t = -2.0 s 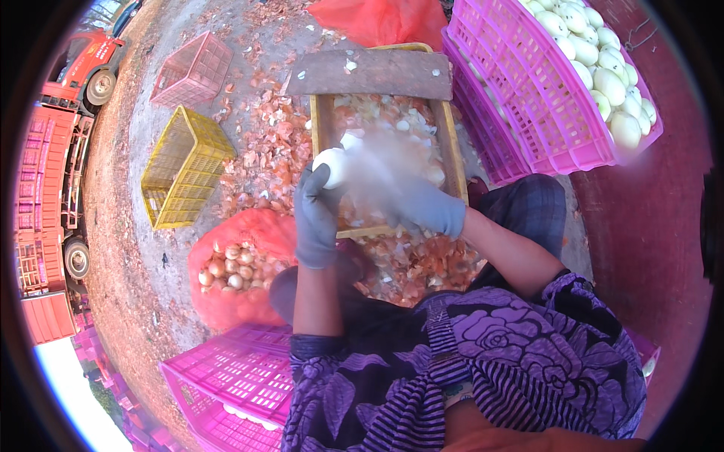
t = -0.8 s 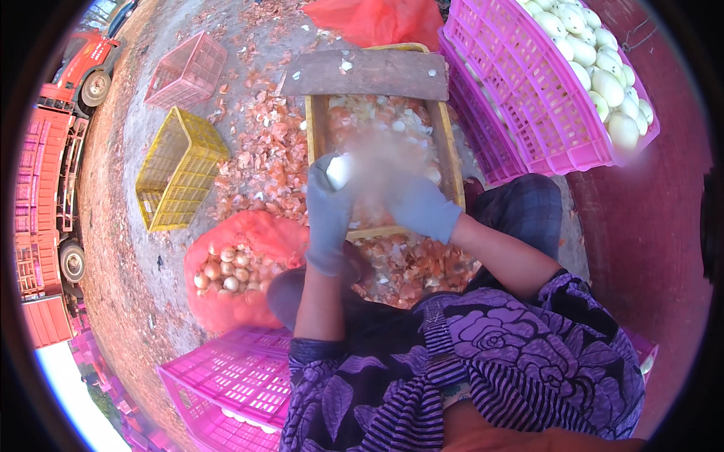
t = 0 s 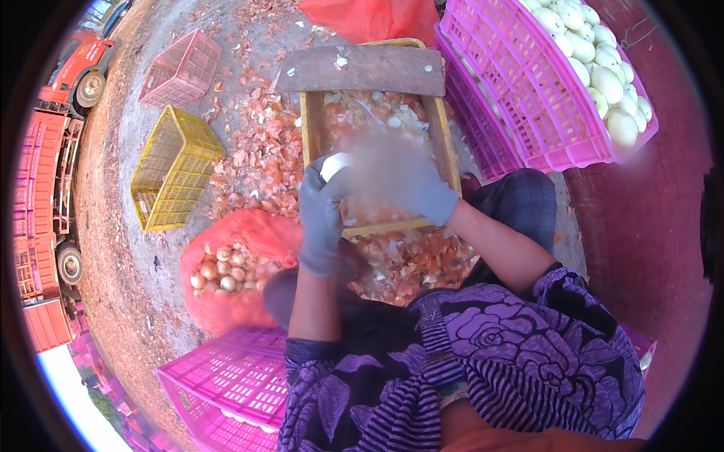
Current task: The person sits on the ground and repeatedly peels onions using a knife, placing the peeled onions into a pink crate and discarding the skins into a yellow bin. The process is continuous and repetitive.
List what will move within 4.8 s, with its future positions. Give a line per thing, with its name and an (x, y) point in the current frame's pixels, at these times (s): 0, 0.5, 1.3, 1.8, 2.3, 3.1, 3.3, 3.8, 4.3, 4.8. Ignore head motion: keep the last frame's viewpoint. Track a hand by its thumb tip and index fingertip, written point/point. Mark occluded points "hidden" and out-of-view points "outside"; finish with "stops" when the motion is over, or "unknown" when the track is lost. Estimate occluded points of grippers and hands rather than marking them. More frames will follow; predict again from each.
pale yellow onion: hidden hidden hidden hidden hidden hidden hidden hidden (271, 264) (306, 182)
curved peeling knife: (371, 115) (392, 147) (367, 155) (361, 186) (396, 183) (410, 192) (416, 192) (418, 197) (390, 190) (315, 135)
left hand: (338, 165)/(339, 159) (306, 167)/(344, 163) outside/(196, 439) unknown
right hand: (367, 171)/(362, 141) (393, 166)/(388, 141) (378, 185)/(373, 164) (378, 205)/(366, 186) (411, 206)/(401, 177) (421, 210)/(418, 195) (424, 208)/(422, 193) (433, 213)/(421, 197) (408, 214)/(393, 191) (349, 179)/(325, 163)

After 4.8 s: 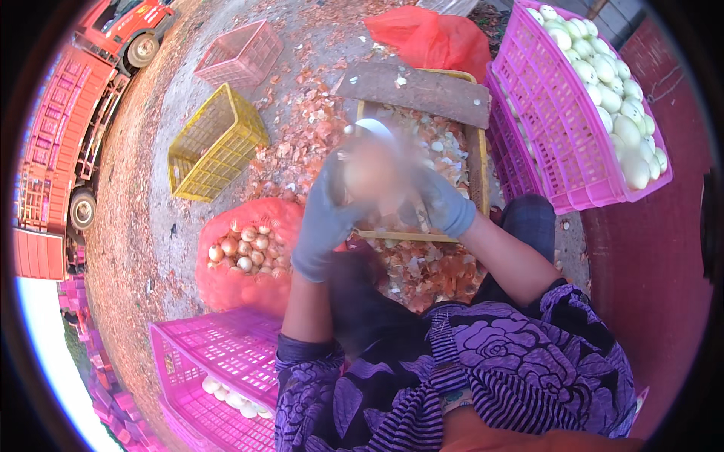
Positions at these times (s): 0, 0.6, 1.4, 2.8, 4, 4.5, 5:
pale yellow onion: (366, 172) (378, 161) (380, 164) (405, 165) (389, 174) (394, 173) (388, 173)
curved peeling knife: (382, 134) hidden hidden (432, 138) hidden hidden hidden
left hand: (373, 197)/(358, 147) (385, 156)/(379, 140) (395, 164)/(383, 151) (406, 168)/(403, 149) (394, 180)/(397, 168) (403, 175)/(388, 151) (407, 184)/(385, 151)
right hand: (405, 177)/(384, 162) (424, 204)/(419, 174) (422, 208)/(420, 196) (433, 183)/(427, 173) (419, 204)/(416, 176) (410, 186)/(406, 159) (416, 200)/(407, 167)

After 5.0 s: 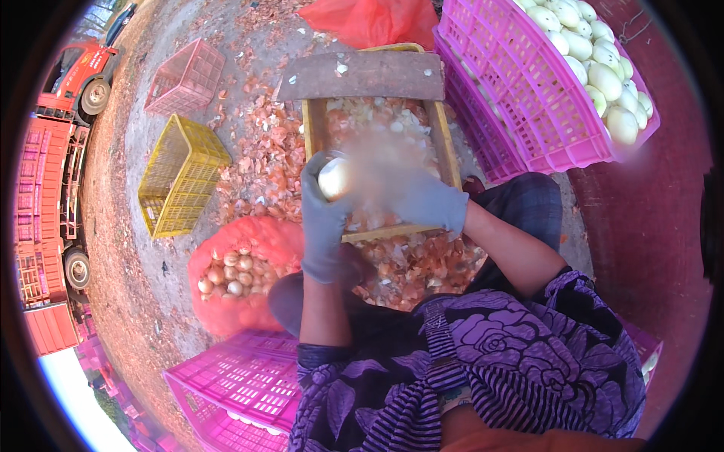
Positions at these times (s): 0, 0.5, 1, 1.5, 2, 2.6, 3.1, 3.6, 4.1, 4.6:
pale yellow onion: (336, 179) (322, 170) (333, 178) (323, 177) (351, 183) (326, 176) (327, 179) (331, 179) (353, 194) (351, 181)
curved peeling knife: hidden hidden hidden (396, 130) (404, 116) hidden hidden hidden (375, 132) (366, 128)
left hand: (358, 187)/(329, 154) (332, 179)/(310, 153) (358, 184)/(322, 160) (324, 187)/(325, 161) (359, 184)/(357, 162) (334, 179)/(323, 160) (337, 184)/(319, 161) (344, 185)/(320, 162) (370, 206)/(350, 171) (365, 179)/(351, 167)
right hand: (376, 196)/(359, 163) (401, 214)/(386, 192) (397, 203)/(386, 179) (379, 172)/(369, 163) (373, 160)/(369, 151) (389, 206)/(376, 175) (381, 206)/(369, 196) (382, 202)/(367, 175) (374, 186)/(362, 168) (375, 178)/(373, 161)

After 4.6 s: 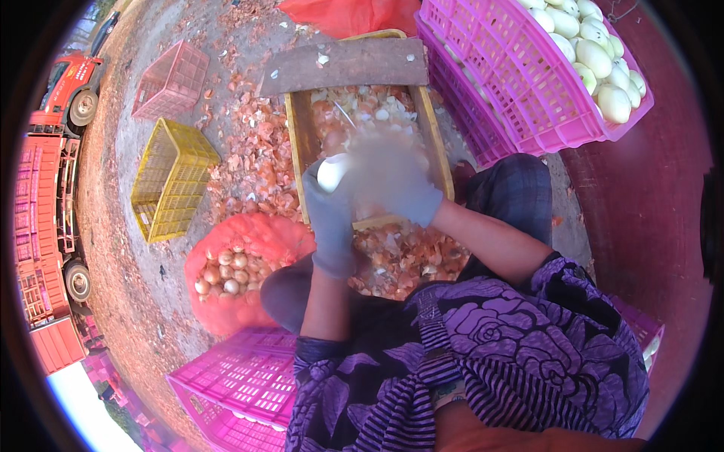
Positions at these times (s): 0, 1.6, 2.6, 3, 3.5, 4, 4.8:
pale yellow onion: (335, 173) (336, 174) (316, 169) (308, 173) (312, 177) (344, 179) (313, 171)
curved peeling knife: (347, 119) (358, 119) hidden hidden hidden (374, 132) hidden
left hand: (348, 170)/(334, 159) (346, 178)/(331, 159) (317, 167)/(312, 160) (283, 175)/(309, 154) (314, 169)/(326, 152) (347, 179)/(336, 160) (306, 174)/(321, 154)
right hand: (359, 168)/(357, 152) (363, 170)/(352, 153) (377, 196)/(360, 173) (375, 202)/(356, 186) (367, 200)/(356, 171) (363, 162)/(356, 142) (368, 191)/(356, 154)

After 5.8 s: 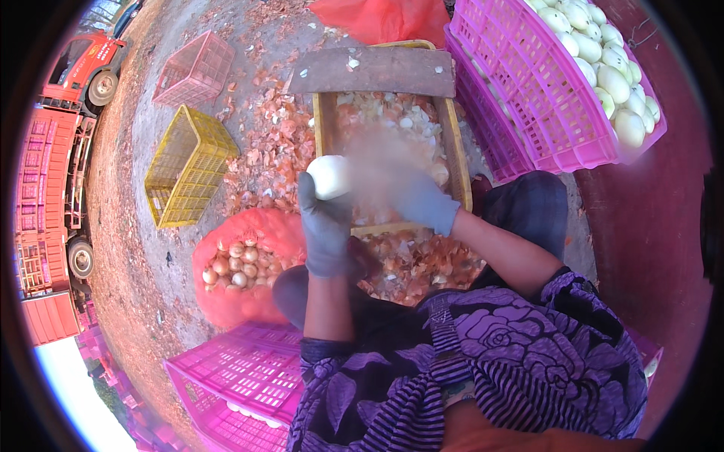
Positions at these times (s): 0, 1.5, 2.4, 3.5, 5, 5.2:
brown-skinned onion: hidden hidden hidden (352, 151) (343, 171) (334, 167)
curved peeling knife: hidden hidden hidden (382, 101) (342, 148) (350, 139)
left hand: (301, 174)/(328, 158) (236, 279)/(234, 273) (286, 233)/(282, 233) (362, 164)/(336, 130) (331, 158)/(342, 159) (317, 158)/(337, 152)
right hand: (385, 188)/(373, 161) (426, 195)/(420, 175) (437, 204)/(436, 187) (370, 156)/(365, 130) (380, 197)/(369, 170) (394, 185)/(387, 161)

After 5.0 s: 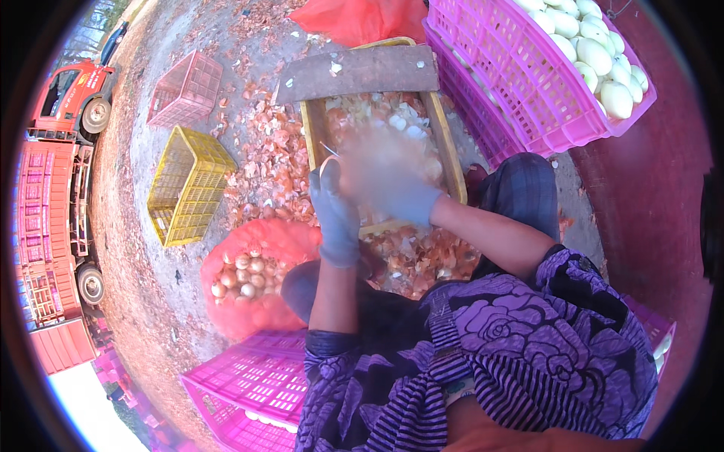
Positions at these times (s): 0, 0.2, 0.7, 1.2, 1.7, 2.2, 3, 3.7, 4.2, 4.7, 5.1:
brown-skinned onion: (335, 175) (325, 172) (329, 158) (312, 172) (317, 177) (317, 188) (315, 169) (306, 170) (309, 172) (310, 173) (318, 172)
curved peeling knife: (334, 153) (340, 144) (362, 117) (360, 138) (357, 160) (354, 184) hidden hidden hidden hidden (355, 124)
left hand: (321, 163)/(333, 163) (308, 164)/(327, 157) (340, 162)/(319, 142) (282, 172)/(304, 150) (330, 169)/(303, 156) (311, 177)/(315, 169) (313, 172)/(321, 154) (309, 169)/(311, 155) (322, 163)/(299, 164) (310, 170)/(302, 165) (328, 178)/(318, 157)
right hand: (375, 197)/(362, 171) (389, 184)/(379, 161) (356, 170)/(351, 153) (374, 207)/(366, 191) (376, 212)/(371, 213) (373, 227)/(359, 230) (382, 184)/(379, 179) (385, 218)/(370, 197) (377, 204)/(361, 164) (369, 203)/(355, 191) (361, 174)/(352, 151)

